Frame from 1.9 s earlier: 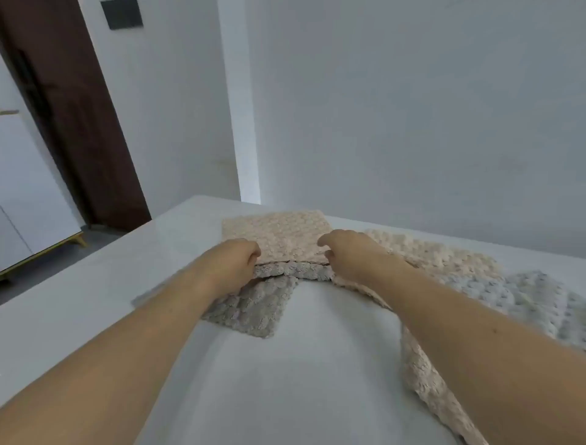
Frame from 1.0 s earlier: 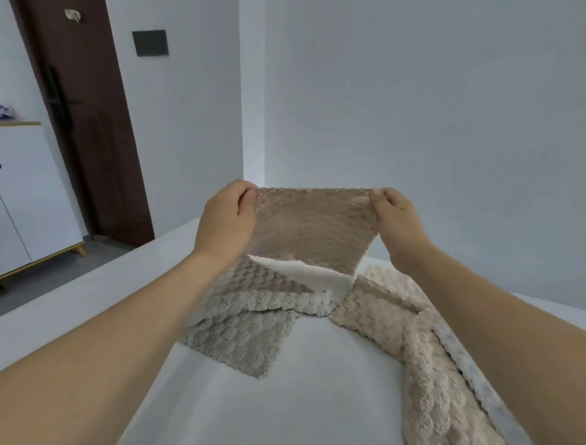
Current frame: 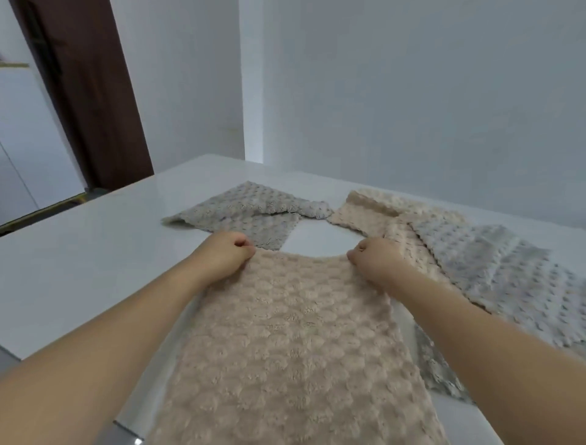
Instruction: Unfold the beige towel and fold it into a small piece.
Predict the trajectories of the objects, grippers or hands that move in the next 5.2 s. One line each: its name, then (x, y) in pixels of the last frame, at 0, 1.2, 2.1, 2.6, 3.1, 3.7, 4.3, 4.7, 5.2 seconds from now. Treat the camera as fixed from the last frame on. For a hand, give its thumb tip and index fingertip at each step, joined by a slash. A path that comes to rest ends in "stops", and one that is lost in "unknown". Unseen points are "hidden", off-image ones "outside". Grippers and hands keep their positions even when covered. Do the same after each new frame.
beige textured towel: (298, 344) (301, 321) (303, 320) (301, 318) (297, 315) (301, 302) (294, 307) (301, 323) (299, 322)
left hand: (253, 246)/(252, 257) (291, 252)/(286, 231) (247, 253)/(238, 234) (289, 279)/(281, 251) (243, 281)/(236, 253) (292, 323)/(281, 285) (225, 325)/(218, 288) (288, 236)/(289, 216) (291, 253)/(286, 232)
right hand: (354, 255)/(362, 265) (306, 249)/(309, 231) (337, 245)/(347, 227) (315, 271)/(318, 249) (344, 279)/(348, 257) (320, 314)/(324, 280) (359, 320)/(362, 288) (305, 239)/(307, 218) (308, 251)/(308, 233)

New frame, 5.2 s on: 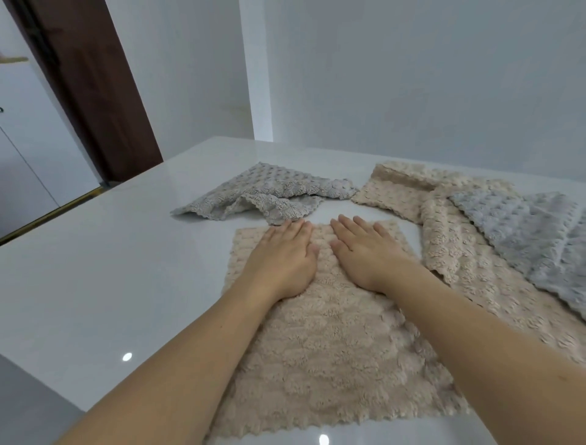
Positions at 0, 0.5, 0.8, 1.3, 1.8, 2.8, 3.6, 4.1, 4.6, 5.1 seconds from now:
beige textured towel: (330, 317) (329, 313) (331, 316) (333, 311) (326, 309) (328, 317) (327, 319) (337, 332) (329, 322) (333, 334)
left hand: (316, 241)/(308, 217) (266, 248)/(258, 223) (298, 252)/(285, 220) (311, 281)/(298, 245) (255, 293)/(247, 258) (276, 337)/(265, 288) (251, 340)/(242, 292) (303, 398)/(296, 361) (266, 387)/(278, 387) (267, 360)/(262, 386)
right hand: (334, 237)/(333, 216) (370, 238)/(372, 217) (341, 246)/(344, 218) (354, 273)/(353, 244) (385, 279)/(383, 248) (400, 326)/(393, 282) (399, 326)/(394, 283) (383, 377)/(387, 358) (415, 388)/(375, 365) (432, 364)/(424, 373)

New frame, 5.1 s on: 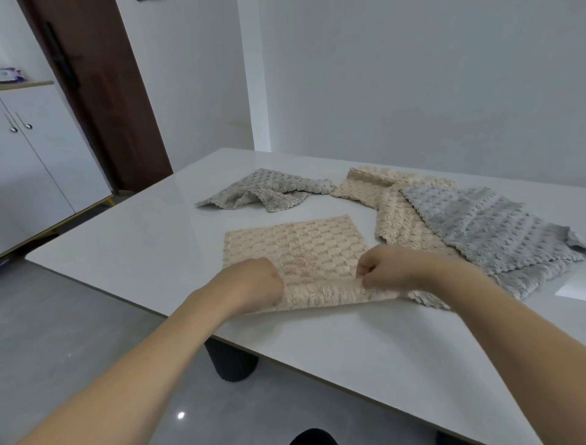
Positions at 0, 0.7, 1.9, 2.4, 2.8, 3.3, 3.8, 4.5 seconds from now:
beige textured towel: (307, 261) (294, 249) (301, 243) (302, 238) stops
left hand: (268, 283)/(265, 296) (256, 222)/(255, 227) (254, 220)/(259, 222) (246, 212)/(249, 219) (247, 213)/(250, 219) (252, 197)/(253, 194) (305, 229)/(299, 211) (292, 218)/(286, 203)
right hand: (365, 279)/(361, 286) (327, 217)/(331, 220) (337, 210)/(337, 216) (338, 210)/(348, 212) (343, 208)/(346, 212) (341, 190)/(341, 184) (314, 224)/(314, 209) (315, 220)/(316, 203)

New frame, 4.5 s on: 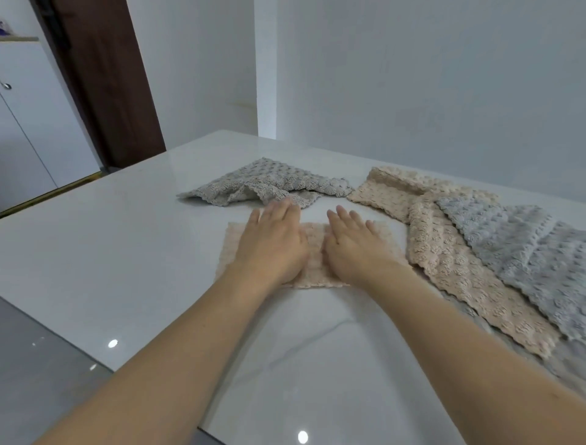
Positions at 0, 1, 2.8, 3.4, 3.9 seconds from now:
beige textured towel: (314, 255) (315, 255) (322, 272) (321, 280) (320, 264)
left hand: (299, 227)/(293, 204) (303, 242)/(296, 219) (332, 354)/(332, 317) (280, 299)/(276, 311) (301, 226)/(297, 236)
right hand: (330, 232)/(332, 207) (324, 238)/(327, 217) (322, 235)/(324, 208) (302, 345)/(337, 337) (344, 231)/(345, 243)

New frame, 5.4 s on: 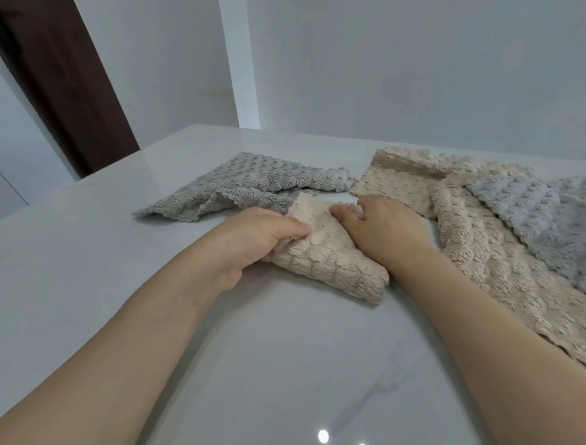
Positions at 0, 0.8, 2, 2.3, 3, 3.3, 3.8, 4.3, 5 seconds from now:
beige textured towel: (328, 248) (330, 245) (322, 236) (321, 236) (321, 241) (332, 252) (329, 247) (330, 252) (325, 243)
left hand: (313, 229)/(304, 241) (289, 230)/(274, 214) (363, 278)/(347, 260) (364, 279)/(347, 261) (388, 310)/(352, 274) (322, 240)/(315, 219) (299, 238)/(286, 210) (311, 239)/(293, 211) (293, 210)/(282, 218)
right hand: (334, 200)/(358, 219) (357, 204)/(363, 229) (340, 201)/(366, 225) (341, 201)/(366, 226) (342, 200)/(365, 224) (342, 202)/(361, 221) (374, 208)/(364, 203) (338, 214)/(337, 203) (343, 192)/(346, 185)

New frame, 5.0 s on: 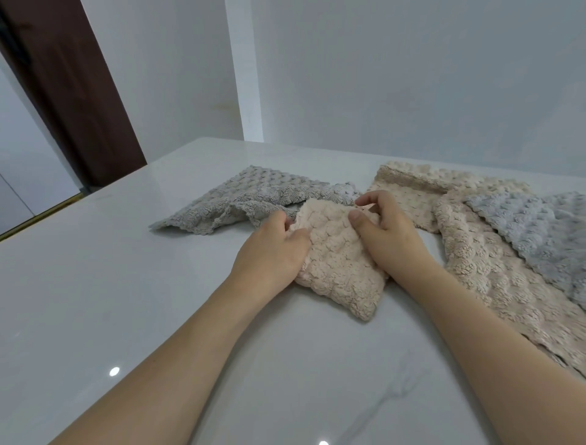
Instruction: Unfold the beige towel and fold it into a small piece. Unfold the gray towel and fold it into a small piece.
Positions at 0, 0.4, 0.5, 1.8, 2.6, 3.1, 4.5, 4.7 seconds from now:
beige textured towel: (337, 257) (335, 241) (333, 245) (316, 166) (315, 158) stops
gray textured towel: (254, 197) (254, 197) (254, 197) (254, 197) (259, 199) (347, 298) (302, 290) (303, 290)
left hand: (305, 225)/(294, 232) (304, 206)/(297, 187) (308, 203)/(307, 214) (294, 144)/(288, 145) (267, 223)/(272, 231) (228, 120)/(254, 119) (275, 216)/(266, 197) (260, 219)/(250, 200)
right hand: (351, 208)/(355, 202) (361, 200)/(365, 193) (372, 197)/(370, 185) (340, 145)/(340, 144) (338, 213)/(327, 209) (461, 96)/(443, 142) (298, 213)/(297, 196) (319, 211)/(319, 194)

